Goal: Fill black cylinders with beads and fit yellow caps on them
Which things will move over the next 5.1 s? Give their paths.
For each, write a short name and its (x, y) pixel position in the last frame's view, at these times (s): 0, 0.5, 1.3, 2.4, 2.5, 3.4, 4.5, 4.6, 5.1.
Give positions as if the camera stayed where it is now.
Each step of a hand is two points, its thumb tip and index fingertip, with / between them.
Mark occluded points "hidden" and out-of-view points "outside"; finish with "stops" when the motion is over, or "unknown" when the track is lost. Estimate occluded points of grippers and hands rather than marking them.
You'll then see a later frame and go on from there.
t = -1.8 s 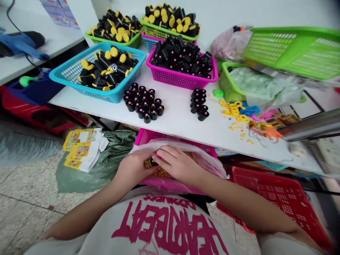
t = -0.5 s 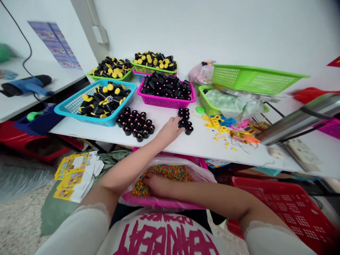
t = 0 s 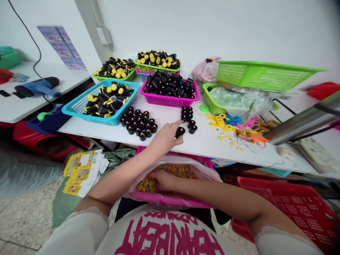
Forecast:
black cylinder with pink center: (180, 132) (147, 181) (127, 140) hidden hidden hidden hidden hidden hidden
black cylinder with pink center: hidden (182, 119) (182, 119) (183, 113) (184, 112) (148, 182) (140, 130) (140, 130) hidden
small pink scoop: hidden (158, 175) (166, 178) hidden hidden (153, 175) hidden hidden hidden
left hand: (180, 136)/(182, 123) (148, 187)/(155, 178) (132, 145)/(129, 137) (183, 117)/(182, 109) (182, 118)/(181, 110) (148, 185)/(154, 177) (143, 134)/(141, 126) (143, 134)/(140, 126) (182, 118)/(182, 112)
right hand: (156, 184)/(146, 182) (158, 177)/(151, 176) (170, 178)/(162, 181) unknown

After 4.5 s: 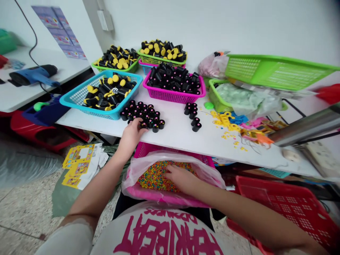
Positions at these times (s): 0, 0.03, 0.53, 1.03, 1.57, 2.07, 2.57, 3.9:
black cylinder with pink center: (187, 111) (187, 111) (188, 110) (189, 108) (148, 177) (150, 178) (132, 132) hidden
left hand: (145, 130)/(143, 121) (145, 130)/(143, 121) (186, 115)/(187, 109) (188, 113)/(188, 105) (150, 182)/(155, 176) (153, 183)/(155, 177) (135, 138)/(126, 121) (190, 109)/(189, 103)
right hand: (171, 178)/(165, 179) (171, 178)/(165, 179) (157, 179)/(156, 180) (155, 181)/(146, 181) (163, 174)/(156, 172) (155, 177)/(149, 173) (175, 173)/(169, 176) unknown

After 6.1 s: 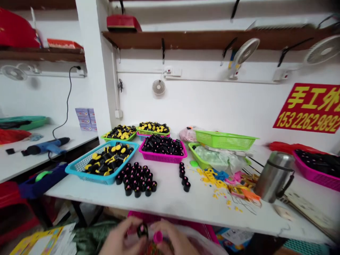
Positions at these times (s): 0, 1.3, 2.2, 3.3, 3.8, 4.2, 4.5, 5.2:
black cylinder with pink center: (187, 187) (185, 184) outside (121, 190) hidden hidden hidden hidden
black cylinder with pink center: (185, 181) (185, 181) (185, 181) (185, 181) (185, 181) (183, 176) (152, 212) outside
small pink scoop: (158, 237) hidden (141, 254) hidden hidden hidden hidden (144, 247)
left hand: (139, 230)/(139, 223) (184, 187)/(183, 174) outside (124, 195)/(120, 179) (171, 186)/(170, 177) (185, 181)/(181, 170) (157, 219)/(156, 206) outside
right hand: (161, 246)/(153, 234) outside outside outside unknown

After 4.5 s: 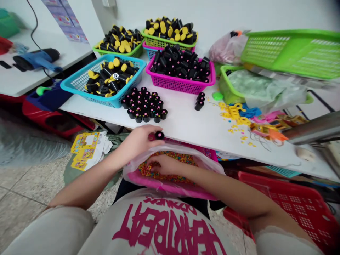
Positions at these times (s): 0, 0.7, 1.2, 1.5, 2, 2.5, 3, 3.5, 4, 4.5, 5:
black cylinder with pink center: (159, 135) (147, 164) (126, 134) (119, 111) hidden hidden hidden hidden hidden hidden hidden
black cylinder with pink center: (199, 106) (199, 106) (199, 106) (199, 106) (199, 106) (193, 111) (148, 167) (150, 167) (143, 128) hidden hidden
small pink scoop: hidden (151, 156) (163, 163) hidden hidden hidden (157, 162) (150, 160) hidden hidden hidden
left hand: (164, 141)/(164, 131) (150, 168)/(150, 161) (132, 137)/(129, 129) (127, 115)/(121, 103) (172, 100)/(175, 92) (194, 116)/(194, 104) (148, 170)/(152, 163) (150, 169)/(152, 163) (146, 133)/(144, 125) (160, 111)/(160, 98) (201, 100)/(201, 92)
right hand: (152, 169)/(146, 167) (148, 163)/(143, 160) (167, 163)/(158, 165) (164, 163)/(159, 164) (148, 170)/(147, 170) (156, 168)/(147, 167) (159, 162)/(149, 160) (153, 169)/(147, 163) (167, 167)/(163, 169) (146, 169)/(144, 171) (152, 170)/(143, 169)

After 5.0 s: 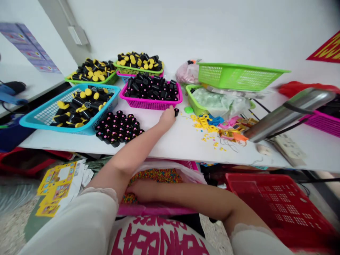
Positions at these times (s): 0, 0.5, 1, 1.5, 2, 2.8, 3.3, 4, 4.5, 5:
black cylinder with pink center: (175, 114) (129, 184) (134, 188) (134, 188) (132, 174) hidden hidden hidden hidden hidden
black cylinder with pink center: (177, 111) (177, 111) (177, 111) (177, 111) (177, 111) (177, 111) (178, 112) (132, 195) (134, 195) (130, 186)
small pink scoop: hidden (144, 183) (141, 178) (150, 179) (160, 180) hidden hidden (144, 187) (146, 180) (153, 183)
left hand: (174, 117)/(173, 110) (133, 190)/(134, 182) (136, 194)/(138, 183) (137, 195)/(139, 183) (135, 180)/(134, 168) (159, 130)/(157, 117) (178, 115)/(179, 110) (131, 201)/(136, 191) (135, 200)/(138, 189) (131, 190)/(133, 181)
right hand: (137, 197)/(126, 198) (141, 189)/(135, 186) (138, 191)/(132, 187) (138, 194)/(131, 196) (157, 181)/(144, 183) (129, 202)/(127, 202) unknown

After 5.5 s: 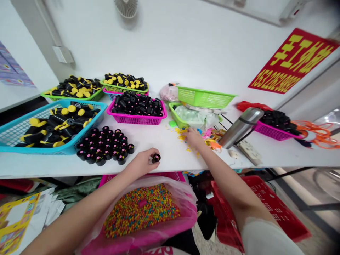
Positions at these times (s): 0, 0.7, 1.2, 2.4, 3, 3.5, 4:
black cylinder with pink center: (156, 158) (157, 158) (155, 155) (145, 161) (144, 164) (143, 164) (143, 160)
yellow cap: hidden (184, 131) (174, 135) (148, 155) (145, 158) (143, 158) (146, 159)
left hand: (159, 163)/(159, 157) (159, 162)/(161, 157) (158, 159)/(158, 151) (142, 152)/(142, 148) (142, 151)/(143, 151) (141, 152)/(143, 151) (145, 161)/(142, 150)
right hand: (186, 137)/(182, 135) (185, 136)/(183, 133) (175, 136)/(171, 133) (156, 156)/(149, 152) (145, 169)/(143, 156) (146, 167)/(142, 159) (147, 159)/(144, 155)

